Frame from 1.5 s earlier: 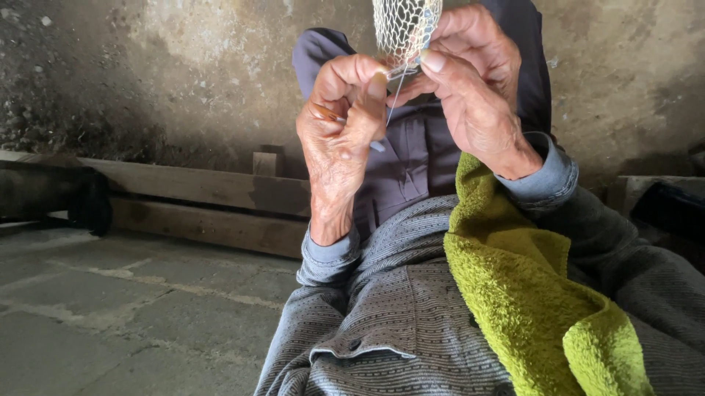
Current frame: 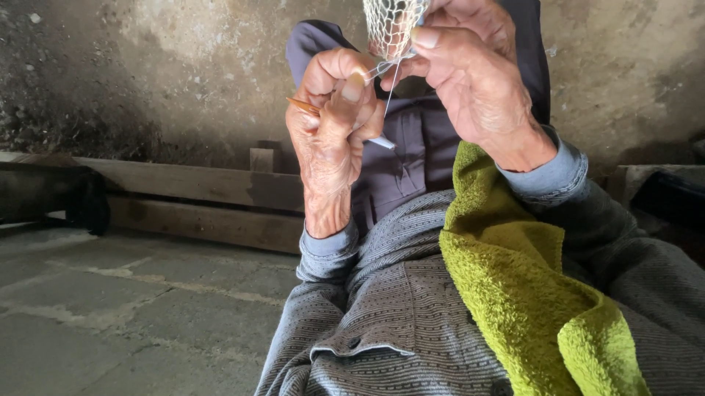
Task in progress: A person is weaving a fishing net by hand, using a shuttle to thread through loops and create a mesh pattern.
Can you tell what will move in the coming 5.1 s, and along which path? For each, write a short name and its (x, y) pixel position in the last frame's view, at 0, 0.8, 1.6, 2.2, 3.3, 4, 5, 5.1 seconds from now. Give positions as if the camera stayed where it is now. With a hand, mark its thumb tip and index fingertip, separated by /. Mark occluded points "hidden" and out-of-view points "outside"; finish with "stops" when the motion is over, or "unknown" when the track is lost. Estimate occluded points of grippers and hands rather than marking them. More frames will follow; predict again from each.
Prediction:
orange-tipped netting shuttle: (313, 110) (311, 111) (324, 122) (339, 119) (330, 114) (338, 115) (340, 118) (343, 119)
left hand: (357, 79)/(366, 79) (352, 71)/(352, 61) (358, 83)/(361, 92) (390, 76)/(379, 65) (380, 74)/(375, 77) (398, 75)/(391, 66) (395, 73)/(392, 66) (395, 78)/(392, 73)
right hand: (419, 35)/(403, 26) (399, 41)/(398, 29) (408, 29)/(416, 18) (407, 24)/(405, 16) (412, 25)/(412, 15) (413, 21)/(414, 18) stops

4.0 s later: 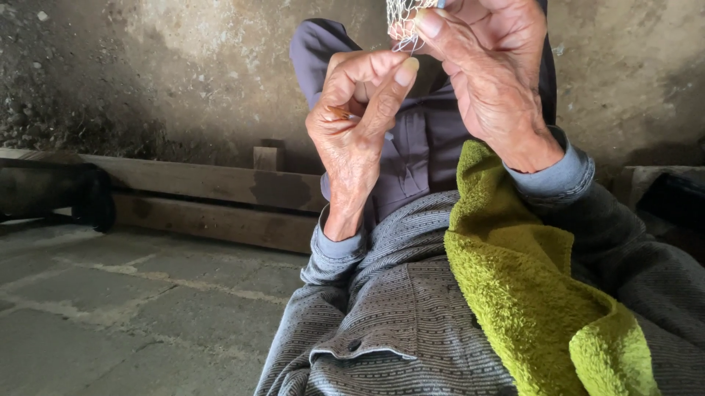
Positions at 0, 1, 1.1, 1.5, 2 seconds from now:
left hand: (404, 72)/(398, 63) (401, 70)/(398, 63) (401, 76)/(398, 70) (394, 84)/(392, 81) (373, 84)/(374, 82)
right hand: (420, 17)/(421, 14) (422, 18)/(425, 16) (422, 18)/(426, 12) (423, 21)/(425, 9) (439, 24)/(424, 14)

